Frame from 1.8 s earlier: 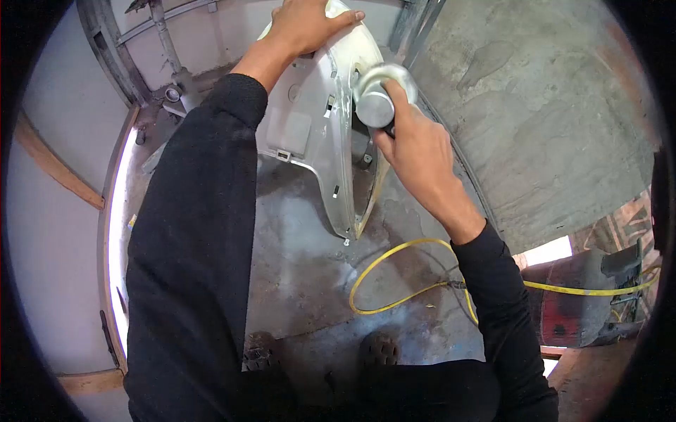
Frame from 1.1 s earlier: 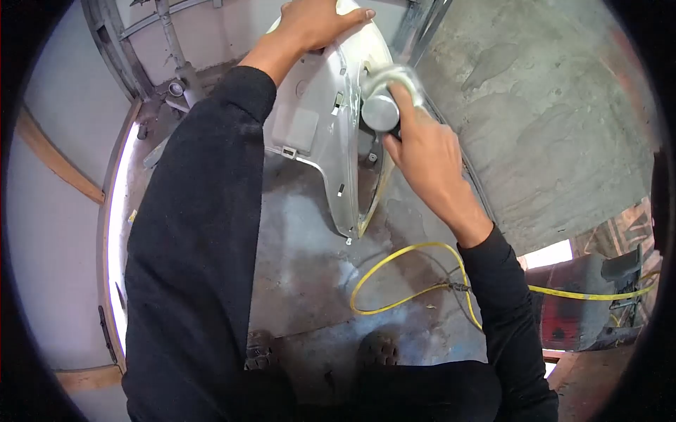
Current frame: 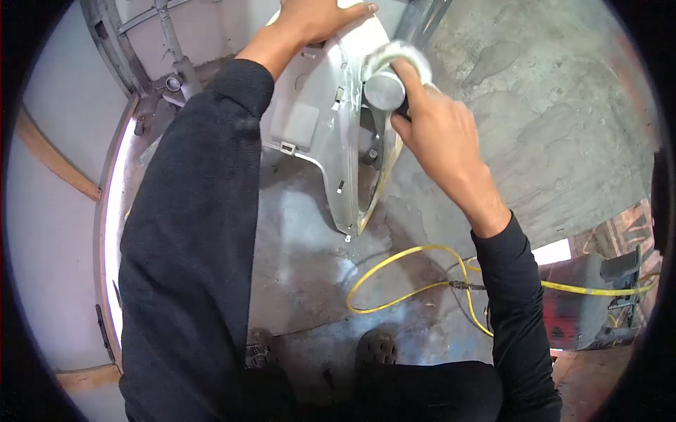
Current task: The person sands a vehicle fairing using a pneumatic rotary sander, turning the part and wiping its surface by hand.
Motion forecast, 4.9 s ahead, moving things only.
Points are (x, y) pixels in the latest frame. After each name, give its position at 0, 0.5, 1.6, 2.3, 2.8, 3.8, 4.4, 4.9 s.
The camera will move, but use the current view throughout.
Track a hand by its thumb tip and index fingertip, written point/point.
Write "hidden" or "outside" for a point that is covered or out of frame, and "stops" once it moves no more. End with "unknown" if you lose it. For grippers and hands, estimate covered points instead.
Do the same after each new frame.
pneumatic rotary sander: (390, 82) (422, 122) (394, 113) (387, 117) (390, 114) (390, 116) (393, 135) (449, 137)
left hand: (371, 11)/outside (366, 65)/outside (366, 25)/outside (369, 27)/outside (364, 30)/outside (362, 28)/outside (362, 30)/outside (396, 155)/(388, 91)
right hand: (401, 119)/(397, 66) (419, 153)/(435, 107) (397, 146)/(403, 95) (391, 150)/(396, 99) (394, 146)/(399, 97) (393, 150)/(400, 99) (400, 167)/(404, 120) (443, 160)/(464, 121)

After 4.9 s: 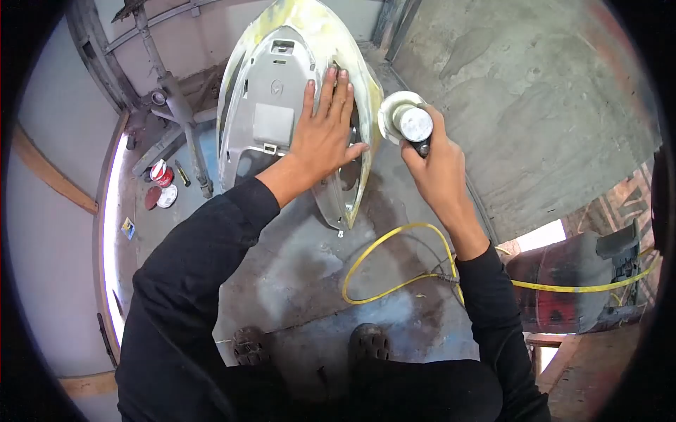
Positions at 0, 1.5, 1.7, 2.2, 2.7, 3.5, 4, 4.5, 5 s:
pneumatic rotary sander: (410, 121) (357, 122) (363, 134) (355, 121) (371, 107) (418, 123) (412, 130) (406, 144) (348, 172)
white and yellow vehicle fairing: (308, 97) (314, 105) (313, 103) (312, 105) (312, 104) (311, 102) (311, 102) (313, 107) (304, 121)
left hand: (364, 146)/(349, 85) (325, 69)/(296, 1) (325, 70)/(295, 1) (326, 71)/(297, 4) (326, 69)/(299, 5) (362, 143)/(354, 82) (349, 202)/(368, 165) (332, 212)/(328, 201) (313, 102)/(281, 35)
right hand: (406, 145)/(423, 105) (363, 153)/(367, 106) (366, 162)/(369, 117) (359, 154)/(364, 109) (371, 131)/(384, 91) (412, 140)/(431, 108) (407, 146)/(425, 116) (402, 166)/(415, 130) (354, 197)/(352, 160)

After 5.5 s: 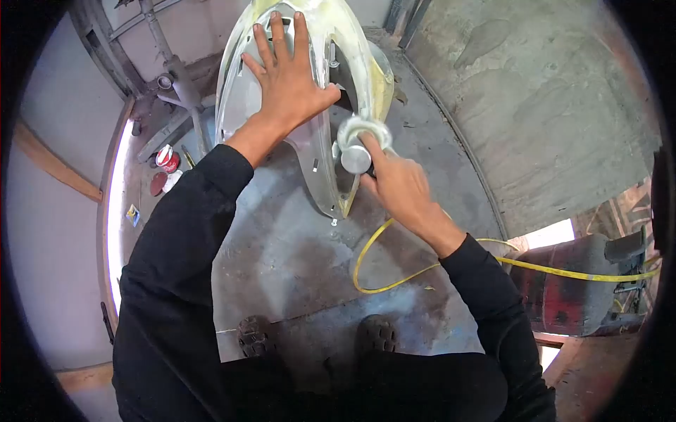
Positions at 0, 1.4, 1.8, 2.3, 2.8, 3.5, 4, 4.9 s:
pneumatic rotary sander: (359, 150) (384, 144) (400, 140) (327, 182) (326, 181) (330, 163) (322, 170) (325, 182)
white and yellow vehicle fairing: (313, 103) (321, 103) (306, 92) (300, 93) (298, 92) (298, 92) (295, 92) (298, 86)
left hand: (326, 85)/(296, 15) (329, 82)/(306, 12) (294, 69)/(274, 7) (297, 101)/(264, 39) (298, 101)/(268, 39) stops
right hand: (366, 178)/(365, 136) (385, 171)/(393, 130) (398, 165)/(407, 126) (335, 205)/(330, 173) (337, 203)/(328, 168) (337, 189)/(333, 155) (331, 193)/(325, 161) (335, 202)/(329, 170)

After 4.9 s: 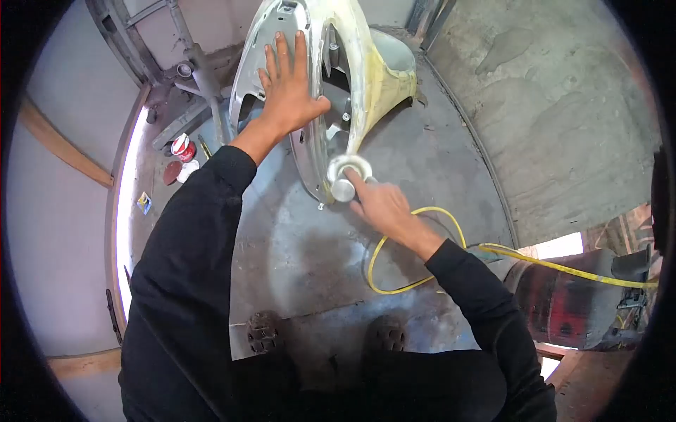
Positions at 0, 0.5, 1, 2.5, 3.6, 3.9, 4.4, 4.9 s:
pneumatic rotary sander: (345, 181) (351, 192) (397, 156) (342, 179) (348, 168) (342, 182) (344, 174) (346, 178)
left hand: (319, 101)/(296, 33) (322, 104)/(306, 43) (346, 196)/(353, 151) (322, 123)/(281, 70) unknown
right hand: (354, 202)/(350, 169) (360, 213)/(357, 184) (396, 176)/(406, 144) (354, 196)/(343, 172) (355, 191)/(349, 158) (350, 201)/(342, 173) (354, 195)/(346, 163) (355, 200)/(348, 168)

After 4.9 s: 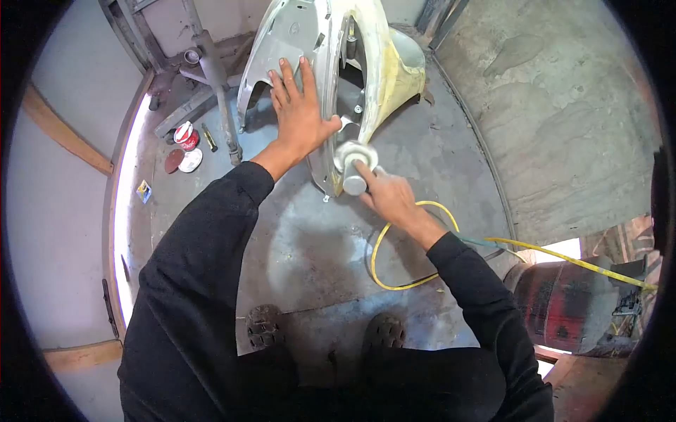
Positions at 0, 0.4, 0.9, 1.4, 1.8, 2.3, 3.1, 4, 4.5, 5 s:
pneumatic rotary sander: (355, 173) (360, 153) (362, 145) (354, 159) (392, 164) (408, 161) (379, 168) (376, 154) (416, 145) (427, 135)
right hand: (363, 195)/(357, 162) (368, 178)/(364, 145) (367, 168)/(365, 137) (362, 183)/(358, 151) (394, 188)/(400, 154) (407, 180)/(417, 148) (380, 193)/(384, 156) (379, 179)/(381, 143) (411, 164)/(428, 135) (422, 149)/(440, 123)

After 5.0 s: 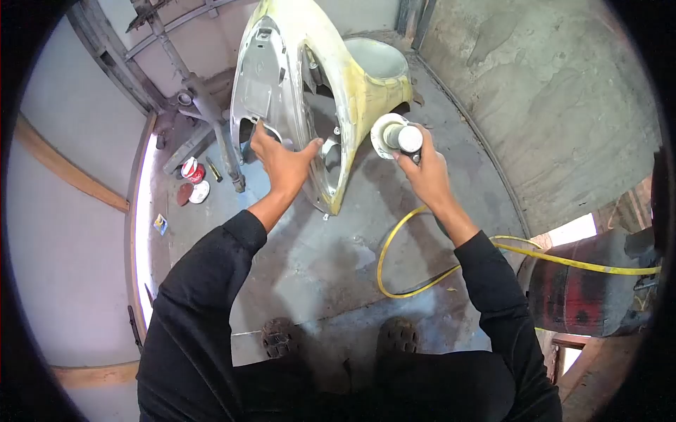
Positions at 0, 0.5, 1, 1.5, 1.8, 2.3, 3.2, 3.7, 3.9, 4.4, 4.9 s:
pneumatic rotary sander: (400, 138) (423, 122) (425, 131) (419, 143) (409, 151) (402, 154) (410, 143) (406, 127) (426, 131) (420, 136) (418, 139)
white and yellow vehicle fairing: (316, 93) (317, 92) (321, 107) (335, 109) (339, 114) (328, 124) (329, 122) (336, 123) stops
left hand: (315, 145)/(254, 126) (312, 140)/(257, 113) (281, 148)/(243, 106) (298, 129)/(269, 106) (343, 108)/(310, 96) (304, 108)/(297, 107) (309, 98)/(316, 110) (320, 109)/(320, 116) (325, 110)/(326, 117) stops
right hand: (397, 153)/(411, 124) (419, 138)/(432, 116) (418, 145)/(434, 123) (412, 156)/(430, 134) (400, 165)/(421, 140) (392, 167)/(410, 146) (401, 153)/(416, 142) (399, 137)/(409, 129) (416, 138)/(426, 133) (410, 143)/(421, 139) (410, 143)/(419, 138)

